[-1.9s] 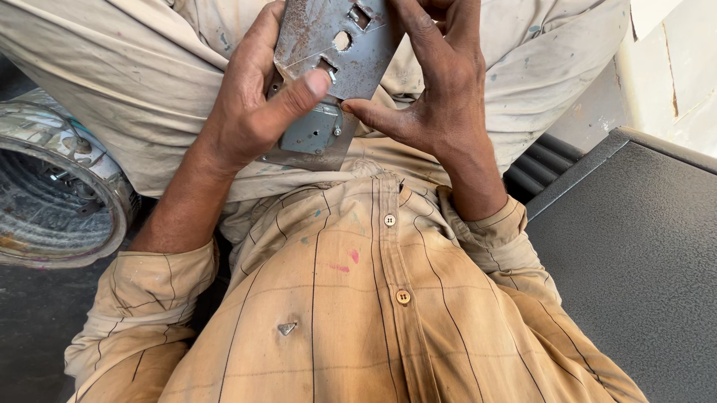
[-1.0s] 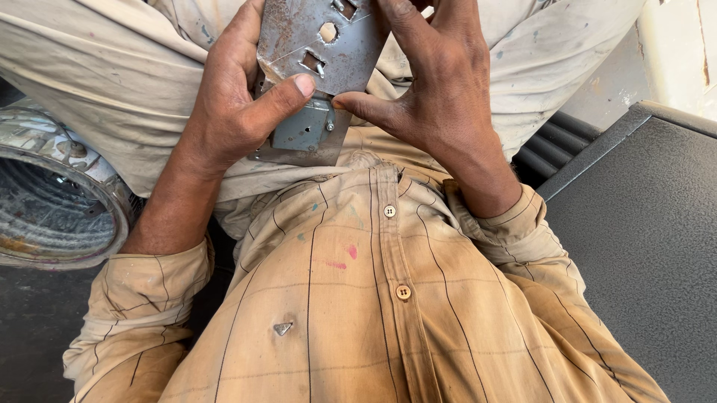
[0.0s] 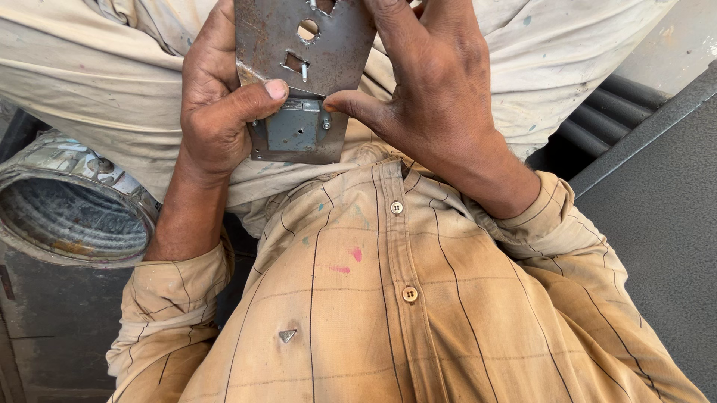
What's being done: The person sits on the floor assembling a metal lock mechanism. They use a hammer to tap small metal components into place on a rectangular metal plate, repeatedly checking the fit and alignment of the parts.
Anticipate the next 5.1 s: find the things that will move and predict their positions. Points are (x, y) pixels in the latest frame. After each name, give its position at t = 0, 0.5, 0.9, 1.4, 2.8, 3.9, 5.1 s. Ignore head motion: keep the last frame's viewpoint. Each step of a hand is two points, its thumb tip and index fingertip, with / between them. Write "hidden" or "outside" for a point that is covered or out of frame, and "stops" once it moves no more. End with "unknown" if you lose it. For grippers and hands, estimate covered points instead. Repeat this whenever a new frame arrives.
square metal cover plate with three holes: (306, 30) (310, 31) (312, 31) (310, 34) (297, 41) (291, 51) (315, 50)
rectangular lock plate with lock box: (295, 110) (297, 114) (296, 115) (296, 116) (294, 124) (279, 131) (289, 118)
left hand: (276, 91)/outside (276, 102)/outside (280, 98)/outside (276, 99)/outside (274, 102)/(269, 17) (231, 117)/(209, 38) (219, 84)/(240, 87)
right hand: (342, 111)/outside (341, 109)/outside (338, 109)/outside (337, 109)/(353, 2) unknown

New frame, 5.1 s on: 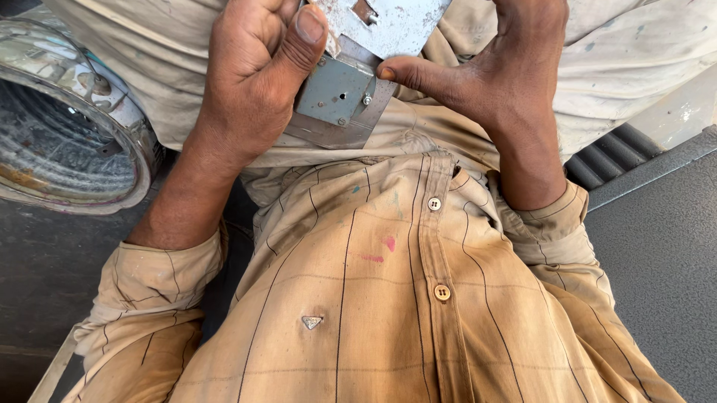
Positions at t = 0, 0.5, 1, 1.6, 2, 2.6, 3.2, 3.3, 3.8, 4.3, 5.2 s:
square metal cover plate with three holes: (379, 16) outside outside outside outside outside outside stops
rectangular lock plate with lock box: (339, 83) (352, 87) (355, 82) (345, 81) outside hidden outside stops
left hand: (313, 21)/(321, 32) (305, 13)/outside (345, 14)/(381, 10) (344, 24)/(370, 40) outside unknown

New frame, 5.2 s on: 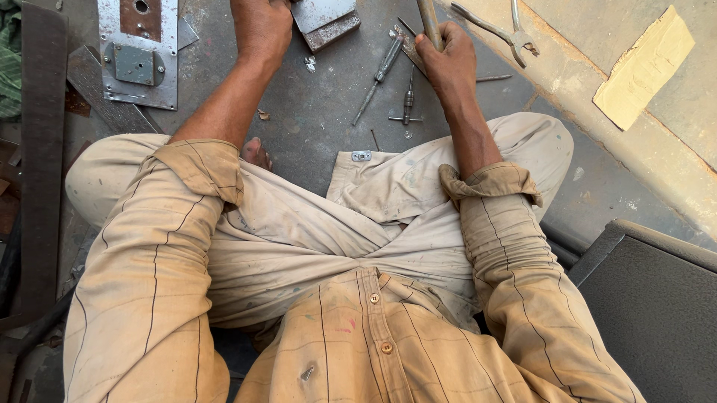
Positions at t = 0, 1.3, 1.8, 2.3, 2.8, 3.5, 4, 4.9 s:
wooden-handled ball-peen hammer: (430, 25) (400, 26) outside (389, 67) (390, 59) (411, 47) (352, 42) (346, 149)
right hand: (418, 34)/(425, 40) (394, 78)/(403, 63) (360, 45)/(377, 29) (383, 127)/(388, 143) (395, 119)/(393, 135) (410, 109)/(406, 120) (365, 106)/(382, 107) (355, 179)/(360, 200)

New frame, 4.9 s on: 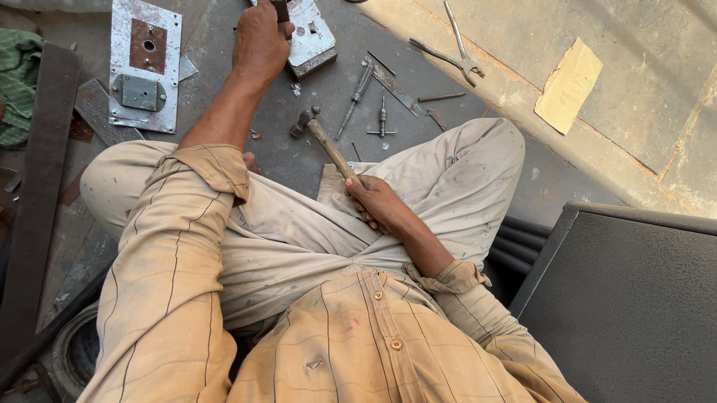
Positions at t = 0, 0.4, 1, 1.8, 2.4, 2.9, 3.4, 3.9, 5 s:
square metal cover plate with three holes: (306, 32) (306, 32) (306, 32) (306, 32) (311, 20) (369, 87) (369, 102) (382, 92) (336, 195)
rectangular lock plate with lock box: (145, 65) (145, 65) (145, 65) (145, 65) (145, 65) (145, 65) (157, 63) outside (337, 239)
wooden-handled ball-peen hammer: (334, 157) (345, 153) (346, 136) (348, 136) (331, 177) (361, 222) stops
flat steel chisel: (281, 11) (285, 13) (273, 26) (246, 14) (261, 10) (332, 82) (227, 156) stops
left hand: (288, 23)/(276, 12) (288, 26)/(271, 10) (288, 28)/(273, 20) outside/(267, 3) (279, 10)/(266, 1) (329, 86)/(321, 82) (162, 20)/outside outside (282, 201)/(324, 188)
right hand: (346, 177)/(351, 198) (348, 176)/(351, 197) (353, 170)/(362, 179) (358, 169)/(360, 185) (345, 190)/(348, 207) (384, 106)/(381, 96) (381, 103)/(390, 91) (398, 107)/(414, 74) (359, 193)/(361, 157)

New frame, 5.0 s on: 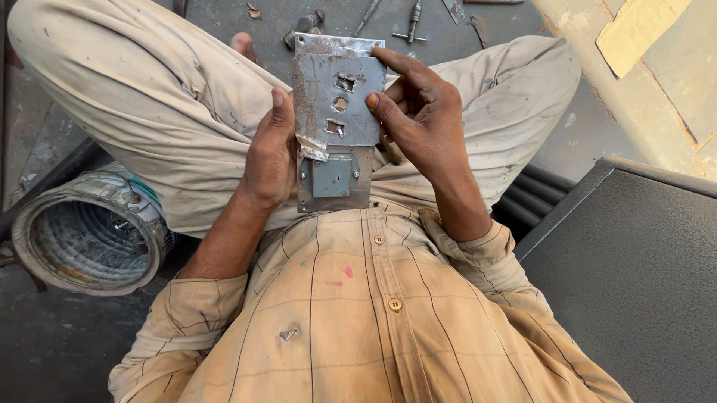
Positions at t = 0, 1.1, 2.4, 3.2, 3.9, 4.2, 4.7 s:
square metal cover plate with three holes: (339, 101) (316, 117) stops
rectangular lock plate with lock box: (334, 154) (312, 172) (309, 175) (312, 174) (310, 174) stops
left hand: (272, 91)/(327, 86) (282, 107)/(305, 116) (261, 97)/(296, 108) (262, 96)/(293, 117) (272, 101)/(282, 138) (270, 101)/(286, 133) (263, 97)/(272, 136)
right hand: (369, 98)/(378, 51) (337, 169)/(352, 75) (333, 160)/(339, 76) (333, 159)/(341, 83) (328, 165)/(351, 78) (329, 167)/(355, 83) (318, 165)/(350, 81)

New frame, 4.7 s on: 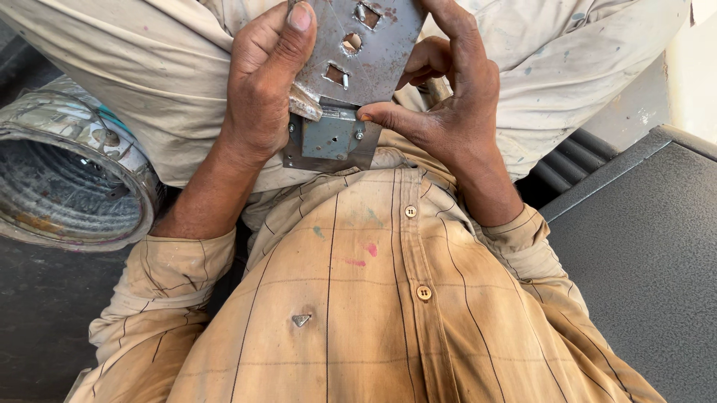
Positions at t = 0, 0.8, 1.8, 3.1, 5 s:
square metal cover plate with three holes: (352, 44) (353, 40) (373, 36) outside hidden
rectangular lock plate with lock box: (332, 121) (330, 115) (331, 103) (339, 56) outside
left hand: (299, 13)/(302, 72) (332, 64)/(338, 29) outside (357, 10)/(343, 19) unknown
right hand: (357, 117)/(427, 2) (357, 114)/(428, 1) (370, 111)/outside outside outside

